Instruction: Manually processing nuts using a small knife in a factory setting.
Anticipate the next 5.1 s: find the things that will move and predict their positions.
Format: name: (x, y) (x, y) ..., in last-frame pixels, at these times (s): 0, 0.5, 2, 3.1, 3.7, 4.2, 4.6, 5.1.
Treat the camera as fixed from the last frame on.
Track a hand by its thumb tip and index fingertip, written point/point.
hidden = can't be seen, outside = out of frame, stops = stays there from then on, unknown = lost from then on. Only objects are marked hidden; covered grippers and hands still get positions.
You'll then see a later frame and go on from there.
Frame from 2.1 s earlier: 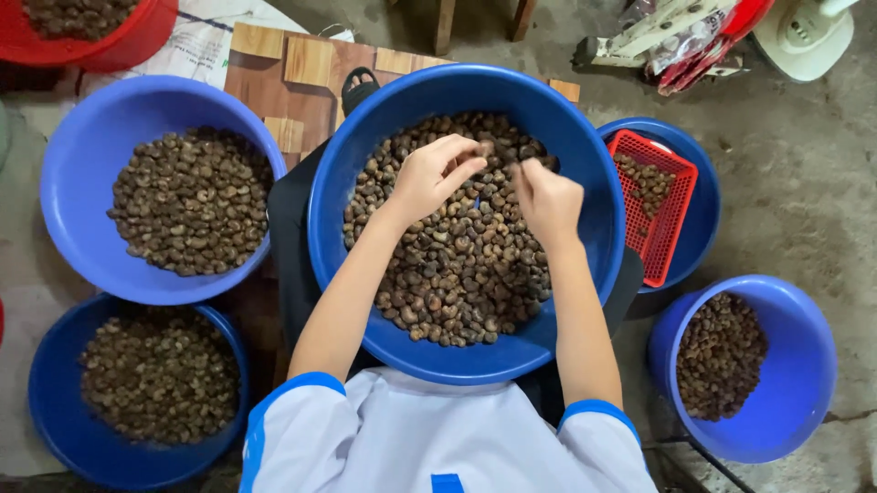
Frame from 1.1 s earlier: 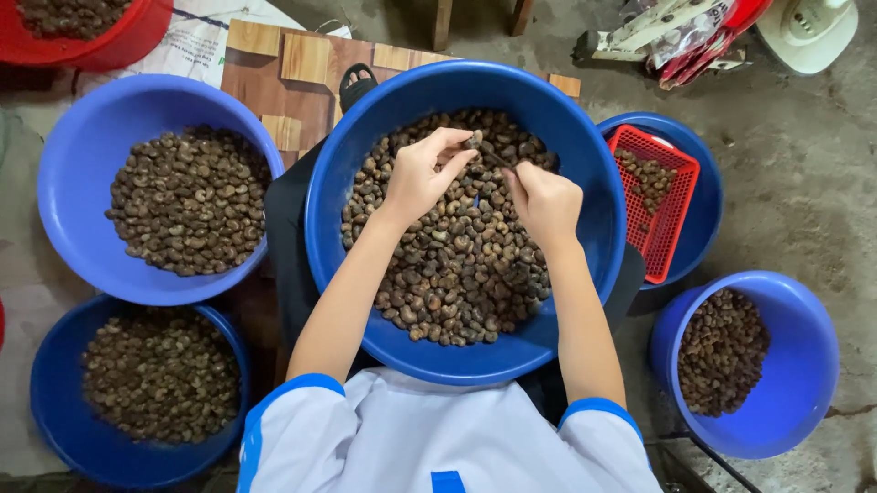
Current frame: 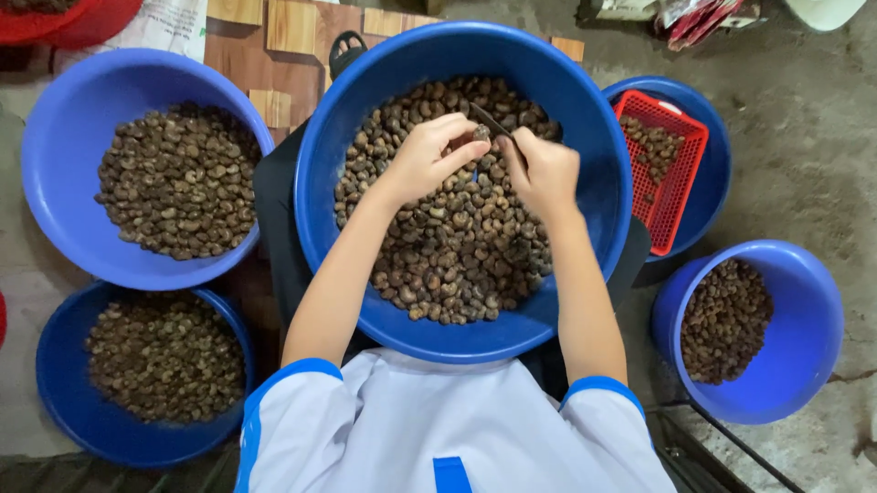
small knife: (493, 125) (518, 114) (503, 124) (502, 124) (513, 127) (509, 122) (526, 109) (715, 131)
brown cashew nut: (481, 133) (497, 144) (480, 100) (491, 125) (482, 148) (485, 119) (511, 146) hidden
left hand: (484, 142)/(481, 143) (503, 158)/(497, 144) (467, 95)/(484, 117) (485, 135)/(486, 119) (488, 161)/(491, 147) (488, 130)/(488, 141) (510, 154)/(496, 165) (483, 186)/(508, 167)
right hand: (502, 141)/(518, 159) (492, 151)/(507, 127) (509, 133)/(509, 139) (506, 138)/(505, 143) (490, 141)/(494, 141) (514, 139)/(503, 146) (527, 123)/(526, 141) (663, 109)/(721, 118)

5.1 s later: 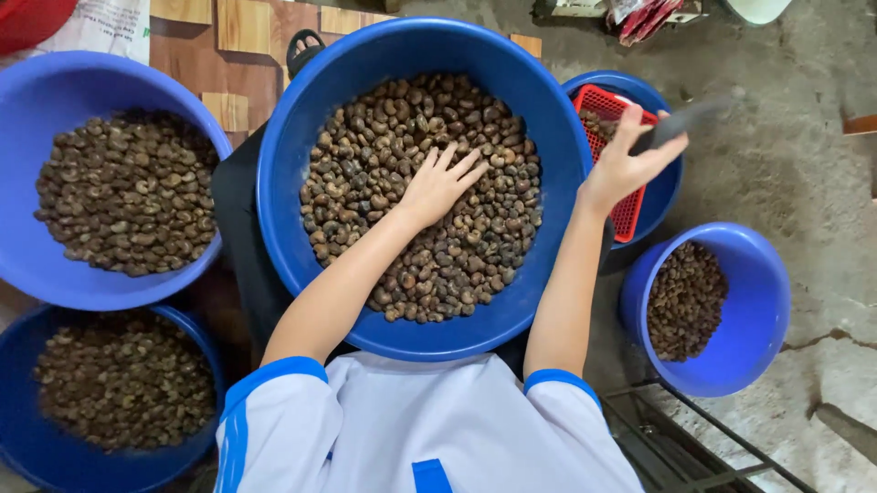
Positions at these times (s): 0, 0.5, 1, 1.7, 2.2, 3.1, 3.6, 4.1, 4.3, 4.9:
small knife: (678, 123) (513, 107) (499, 109) (501, 101) (487, 123) (486, 115) (487, 117) (504, 114) (504, 113) (488, 122)
brown cashew nut: hidden hidden (473, 142) (500, 165) (455, 119) (446, 119) (459, 143) (470, 148) (471, 145) (457, 130)
left hand: (459, 184)/(482, 164) (470, 154)/(466, 92) (467, 151)/(470, 147) (496, 176)/(493, 176) (451, 127)/(456, 145) (443, 133)/(453, 135) (460, 151)/(456, 161) (471, 160)/(465, 146) (473, 156)/(476, 138) (455, 148)/(450, 130)
right hand: (629, 103)/(684, 111) (484, 125)/(498, 117) (477, 130)/(479, 135) (495, 118)/(502, 140) (495, 135)/(492, 161) (494, 132)/(496, 143) (494, 135)/(492, 160) (484, 148)/(483, 143) (486, 145)/(484, 140) (495, 133)/(505, 143)

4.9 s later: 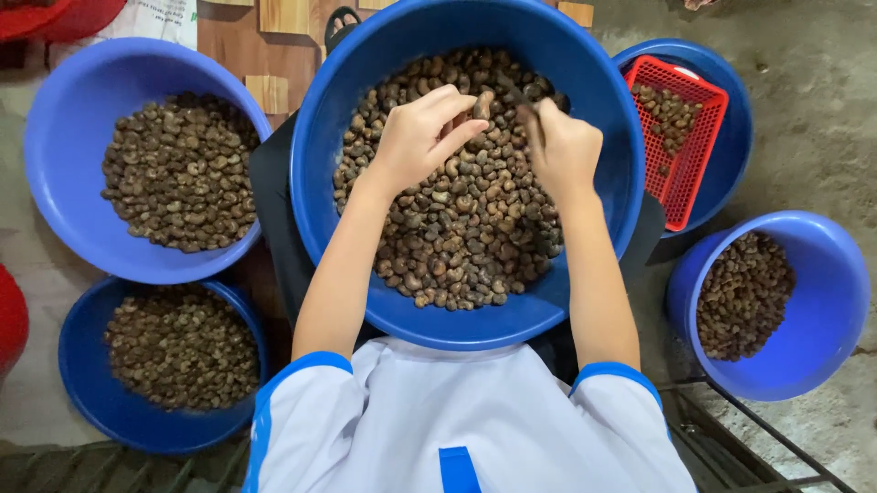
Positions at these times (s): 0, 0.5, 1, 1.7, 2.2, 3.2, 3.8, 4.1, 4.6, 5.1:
small knife: (518, 96) (524, 103) (502, 95) (732, 95) (531, 92) (489, 115) (522, 101) (529, 101) (494, 111) (522, 98)
brown cashew nut: (484, 105) (492, 127) (469, 91) hidden hidden hidden hidden hidden hidden hidden
brown cashew nut: hidden hidden hidden hidden hidden (468, 100) (474, 96) (477, 94) (482, 90) (495, 137)
left hand: (481, 124)/(476, 105) (489, 135)/(485, 122) (467, 109)/(466, 87) (420, 102)/(434, 77) (460, 97)/(457, 90) (468, 111)/(460, 91) (505, 150)/(494, 132) (494, 127)/(509, 151) (475, 100)/(485, 115) (497, 149)/(487, 137)
right hand: (525, 108)/(536, 119) (495, 127)/(503, 123) (515, 114)/(525, 124) (692, 82)/(712, 79) (515, 114)/(525, 106) (503, 122)/(516, 137) (510, 114)/(506, 117) (517, 116)/(507, 124) (501, 122)/(507, 130) (503, 115)/(506, 140)

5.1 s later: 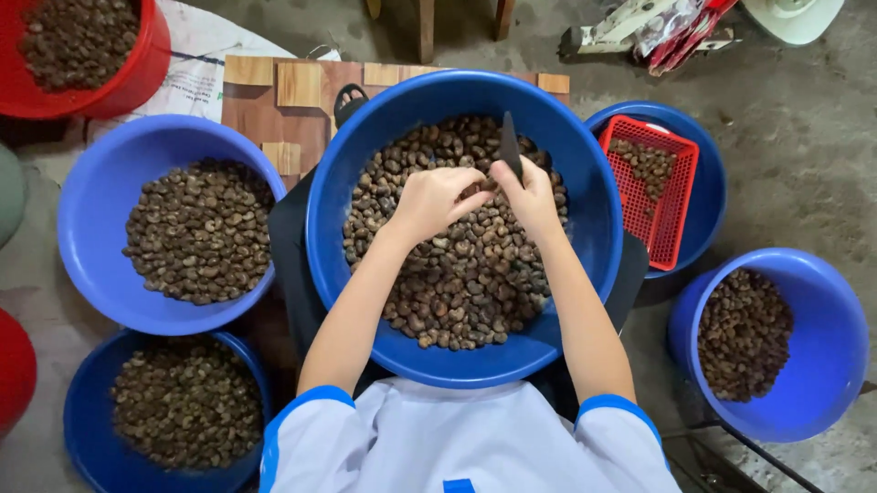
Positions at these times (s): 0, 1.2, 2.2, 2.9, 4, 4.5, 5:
small knife: (510, 148) (521, 122) (542, 141) (492, 161) (526, 152) (489, 163) (493, 155)
brown cashew nut: hidden hidden hidden (476, 155) (493, 173) (466, 159) (483, 182)
left hand: (489, 192)/(481, 182) (488, 175)/(486, 172) (502, 183)/(508, 177) (472, 162)/(488, 165) (492, 183)/(495, 168) (462, 170)/(464, 155) (481, 186)/(486, 170)
right hand: (494, 163)/(499, 185) (519, 135)/(508, 153) (518, 156)/(522, 157) (502, 173)/(496, 178) (505, 169)/(505, 169) (498, 178)/(513, 190) (497, 175)/(478, 177)

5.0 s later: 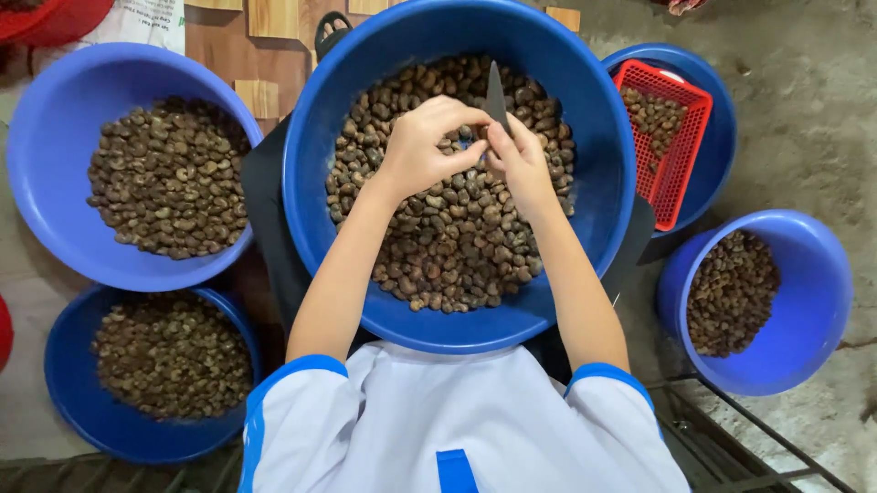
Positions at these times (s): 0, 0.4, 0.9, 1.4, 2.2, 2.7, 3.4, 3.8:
small knife: (496, 101) (514, 94) (494, 94) (577, 74) (485, 105) (525, 81) (723, 96) (663, 74)
brown cashew nut: (484, 133) (498, 122) (467, 68) hidden hidden hidden hidden hidden
brown cashew nut: hidden hidden hidden hidden (462, 101) (483, 114) hidden hidden
left hand: (483, 138)/(489, 119) (497, 137)/(498, 112) (457, 96)/(459, 101) (442, 106)/(441, 80) (464, 111)/(447, 96) (492, 130)/(481, 107) (556, 188)/(555, 150) (516, 250)/(496, 236)
right hand: (499, 126)/(478, 127) (516, 119)/(493, 126) (502, 115)/(496, 125) (569, 86)/(563, 107) (496, 120)/(505, 128) (490, 110)/(502, 100) (688, 87)/(713, 90) (650, 82)/(648, 82)

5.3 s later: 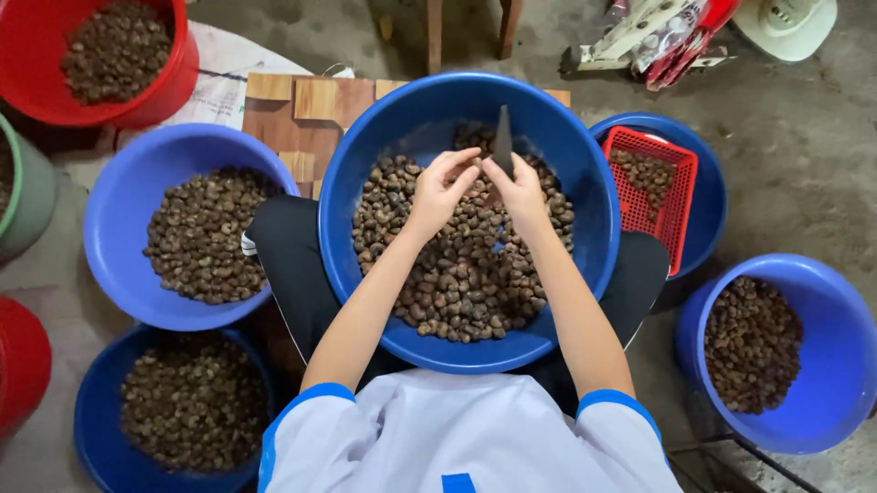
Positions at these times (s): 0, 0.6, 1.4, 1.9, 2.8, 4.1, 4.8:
small knife: (503, 144) (491, 157) (489, 150) (494, 152) (490, 155) (511, 135) (584, 135)
brown cashew nut: (480, 160) (450, 145) (477, 181) (475, 176) (472, 189) (486, 179) hidden
left hand: (475, 170)/(478, 152) (447, 157)/(447, 146) (470, 188)/(471, 183) (461, 175)/(476, 193) (472, 197)/(469, 187) (484, 188)/(480, 181) (415, 212)/(418, 209)
right hand: (488, 163)/(486, 166) (491, 165)/(497, 175) (484, 171)/(481, 181) (484, 171)/(477, 177) (480, 184)/(480, 193) (507, 151)/(499, 167) (554, 141)/(562, 138)

